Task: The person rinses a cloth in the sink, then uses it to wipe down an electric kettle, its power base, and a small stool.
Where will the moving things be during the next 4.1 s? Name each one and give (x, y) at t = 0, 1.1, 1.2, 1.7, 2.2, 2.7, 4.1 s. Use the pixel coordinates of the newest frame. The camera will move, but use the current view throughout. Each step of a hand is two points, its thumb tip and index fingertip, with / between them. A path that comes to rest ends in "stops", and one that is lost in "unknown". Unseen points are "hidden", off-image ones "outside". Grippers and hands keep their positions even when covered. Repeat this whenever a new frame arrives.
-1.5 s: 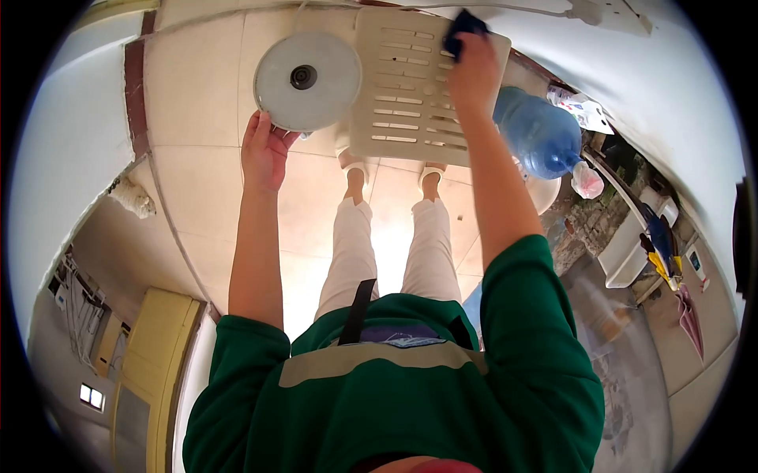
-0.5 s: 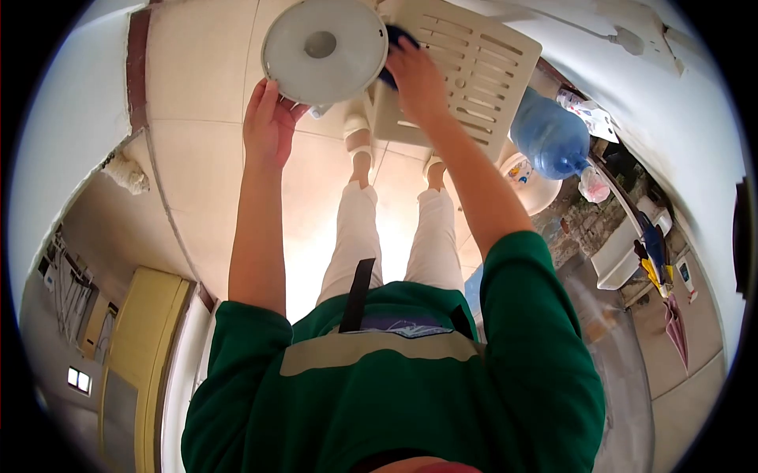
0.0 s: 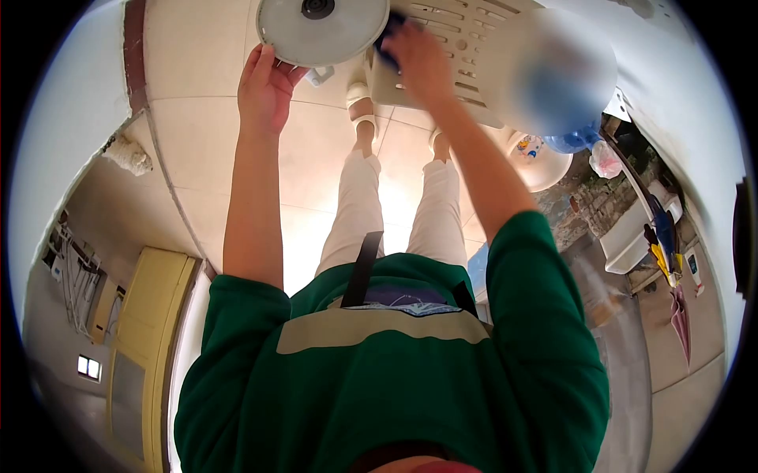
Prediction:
round white kettle power base: (322, 18) (401, 41) (401, 40) (393, 41) (383, 34) stops
dark blue cloth: (391, 38) (460, 109) (417, 105) (426, 97) (437, 63) (481, 31) (545, 32)
left hand: (268, 46)/(279, 41) (367, 63)/(371, 61) (365, 63)/(368, 59) (358, 64)/(365, 59) stops
right hand: (401, 61)/(391, 47) (455, 134)/(453, 125) (425, 131)/(421, 118) (436, 120)/(428, 106) (449, 85)/(443, 75) (494, 62)/(488, 43) (533, 47)/(546, 22)

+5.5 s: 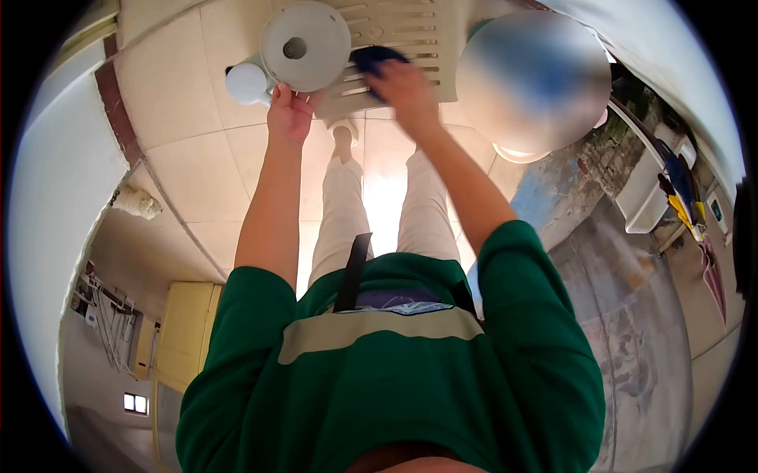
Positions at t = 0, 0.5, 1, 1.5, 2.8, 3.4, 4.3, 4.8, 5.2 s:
round white kettle power base: (307, 46) (305, 46) (317, 45) (360, 51) (376, 28) (344, 38) (347, 55) (352, 56) (345, 78)
dark blue cloth: (378, 65) (350, 101) (525, 120) (459, 39) (349, 72) (394, 79) (378, 4) (370, 8) (316, 32)
left hand: (283, 83)/(291, 73) (281, 79)/(291, 69) (275, 84)/(285, 75) (312, 81)/(308, 70) (308, 79)/(317, 64) (300, 54)/(290, 56) (303, 58)/(295, 55) (310, 57)/(302, 51) (310, 60)/(300, 48)
right hand: (397, 90)/(381, 73) (367, 128)/(353, 116) (513, 124)/(527, 111) (455, 57)/(471, 21) (381, 120)/(348, 109) (402, 120)/(384, 109) (409, 29)/(382, 23) (408, 25)/(375, 17) (373, 52)/(334, 61)

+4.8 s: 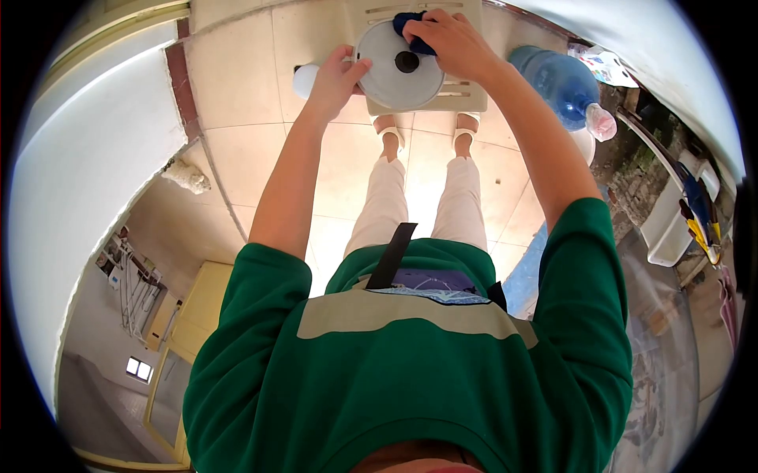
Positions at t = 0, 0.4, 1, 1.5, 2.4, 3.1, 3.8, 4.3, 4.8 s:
round white kettle power base: (400, 64) (395, 80) (392, 78) (388, 46) (383, 40) (385, 43) (387, 40) (382, 43) (379, 40)
dark blue cloth: (413, 31) (376, 44) (373, 44) (430, 59) (402, 87) (431, 51) (370, 63) (394, 83) (378, 87)
left hand: (371, 61)/(365, 57) (370, 63)/(364, 55) (363, 63)/(359, 56) (362, 58)/(352, 52) (355, 56)/(342, 51) (359, 58)/(349, 52) (340, 50)/(349, 46) (340, 52)/(346, 46) (333, 54)/(341, 46)
right hand: (440, 45)/(416, 37) (414, 62)/(387, 65) (404, 60)/(382, 60) (445, 76)/(432, 62) (418, 103)/(402, 88) (439, 74)/(424, 60) (381, 87)/(361, 76) (402, 101)/(386, 90) (400, 100)/(383, 90)

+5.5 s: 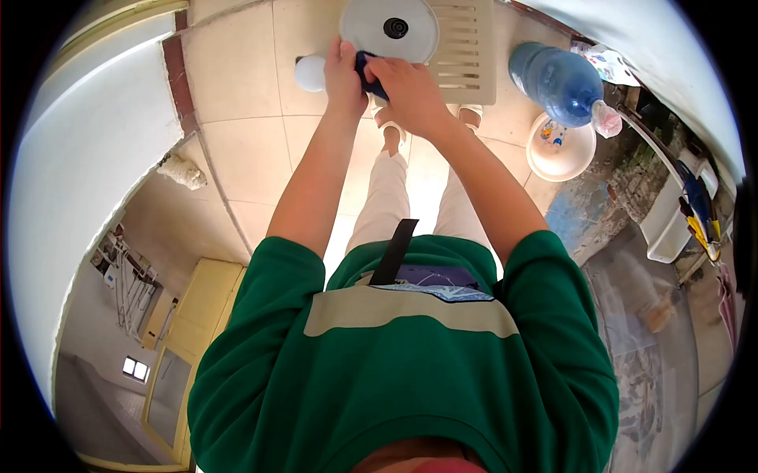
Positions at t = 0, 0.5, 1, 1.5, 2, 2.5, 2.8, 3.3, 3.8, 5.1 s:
round white kettle power base: (390, 30) (401, 47) (399, 57) (390, 41) (385, 40) (394, 52) (384, 44) (376, 32) (375, 19) (537, 49)
dark blue cloth: (371, 73) (437, 35) (392, 29) (408, 65) (455, 40) (426, 15) (428, 67) (419, 97) (435, 69) (429, 65)
left hand: (347, 44)/(351, 34) (357, 47)/(361, 37) (358, 42)/(365, 35) (342, 41)/(351, 33) (339, 42)/(346, 34) (347, 42)/(352, 35) (341, 45)/(345, 37) (328, 40)/(332, 31) (327, 33)/(340, 24) (411, 57)/(402, 41)
right hand: (386, 103)/(377, 76) (454, 49)/(440, 30) (397, 63)/(380, 57) (411, 102)/(396, 93) (454, 64)/(440, 51) (440, 41)/(420, 27) (445, 83)/(431, 74) (440, 100)/(429, 71) (448, 66)/(448, 47) (565, 88)/(555, 65)

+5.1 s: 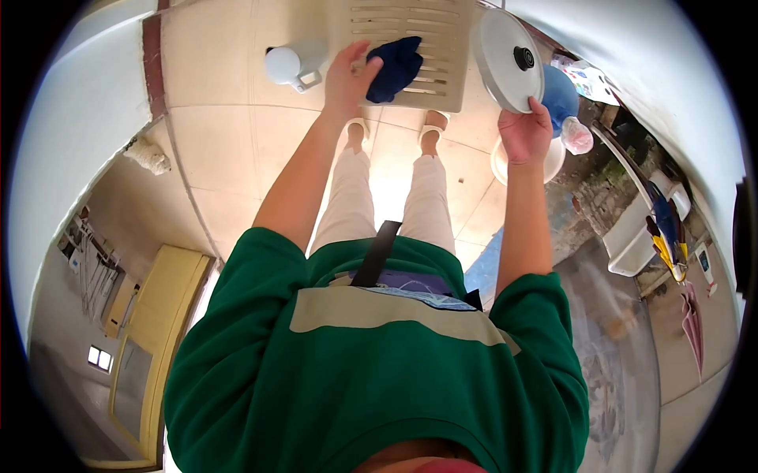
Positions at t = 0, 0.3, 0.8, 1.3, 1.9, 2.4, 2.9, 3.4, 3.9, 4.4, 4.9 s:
round white kettle power base: (510, 61) (520, 53) (479, 41) (458, 38) (446, 48) (442, 38) (409, 23) (397, 8) (395, 6) (392, 9) (403, 7)
dark blue cloth: (393, 69) (405, 65) (432, 5) (399, 17) (394, 28) (385, 48) (345, 47) (355, 40) (336, 25) (363, 56) (376, 46)
left hand: (375, 59)/(369, 42) (398, 76)/(399, 55) (448, 11)/outside (415, 27)/(411, 21) (400, 25)/(395, 19) (399, 44)/(388, 35) (360, 26)/(356, 15) (382, 56)/(371, 49) (356, 37)/(346, 24) (383, 61)/(383, 55) (398, 61)/(398, 52)
right hand: (534, 104)/(527, 79) (535, 96)/(522, 67) (501, 77)/(488, 56) (472, 72)/(472, 53) (465, 79)/(468, 59) (451, 71)/(465, 52) (467, 43)/(448, 42) (416, 41)/(417, 30) (405, 43)/(413, 31) (408, 46)/(416, 35) (424, 40)/(411, 32)

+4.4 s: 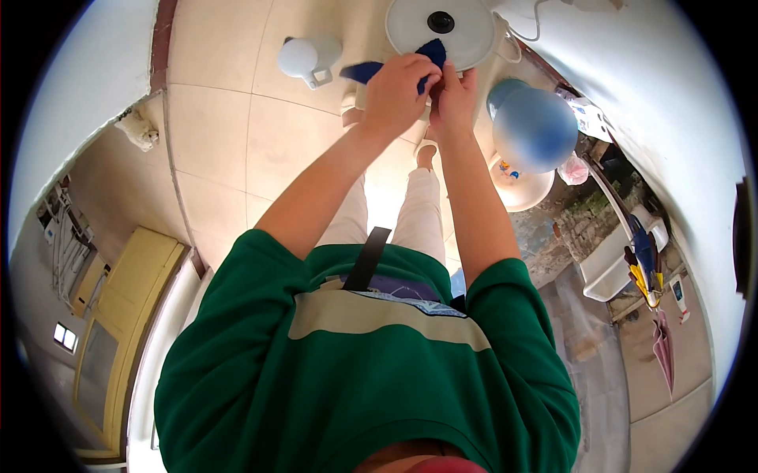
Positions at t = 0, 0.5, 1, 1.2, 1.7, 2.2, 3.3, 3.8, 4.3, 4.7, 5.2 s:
round white kettle power base: (441, 26) (452, 26) (456, 31) (450, 48) (423, 80) (416, 45) (419, 46) (425, 51) (416, 48) (419, 57) (421, 57)
dark blue cloth: (409, 65) (427, 58) (404, 53) (420, 13) (460, 35) (434, 106) (458, 74) (469, 64) (468, 99) (464, 64) (455, 80)
left hand: (427, 74)/(428, 68) (444, 77)/(448, 69) (452, 68)/(456, 60) (425, 17)/(427, 10) (420, 27)/(435, 36) (385, 63)/(414, 55) (401, 68)/(395, 57) (406, 70)/(400, 57) (388, 64)/(395, 60) (396, 78)/(408, 75) (395, 82)/(405, 79)
right hand: (448, 64)/(456, 55) (464, 62)/(453, 51) (466, 75)/(456, 64) (465, 89)/(454, 81) (455, 110)/(440, 97) (447, 81)/(440, 69) (463, 94)/(457, 72) (465, 93)/(464, 73) (459, 105)/(473, 86) (452, 69)/(455, 57) (441, 93)/(446, 80)

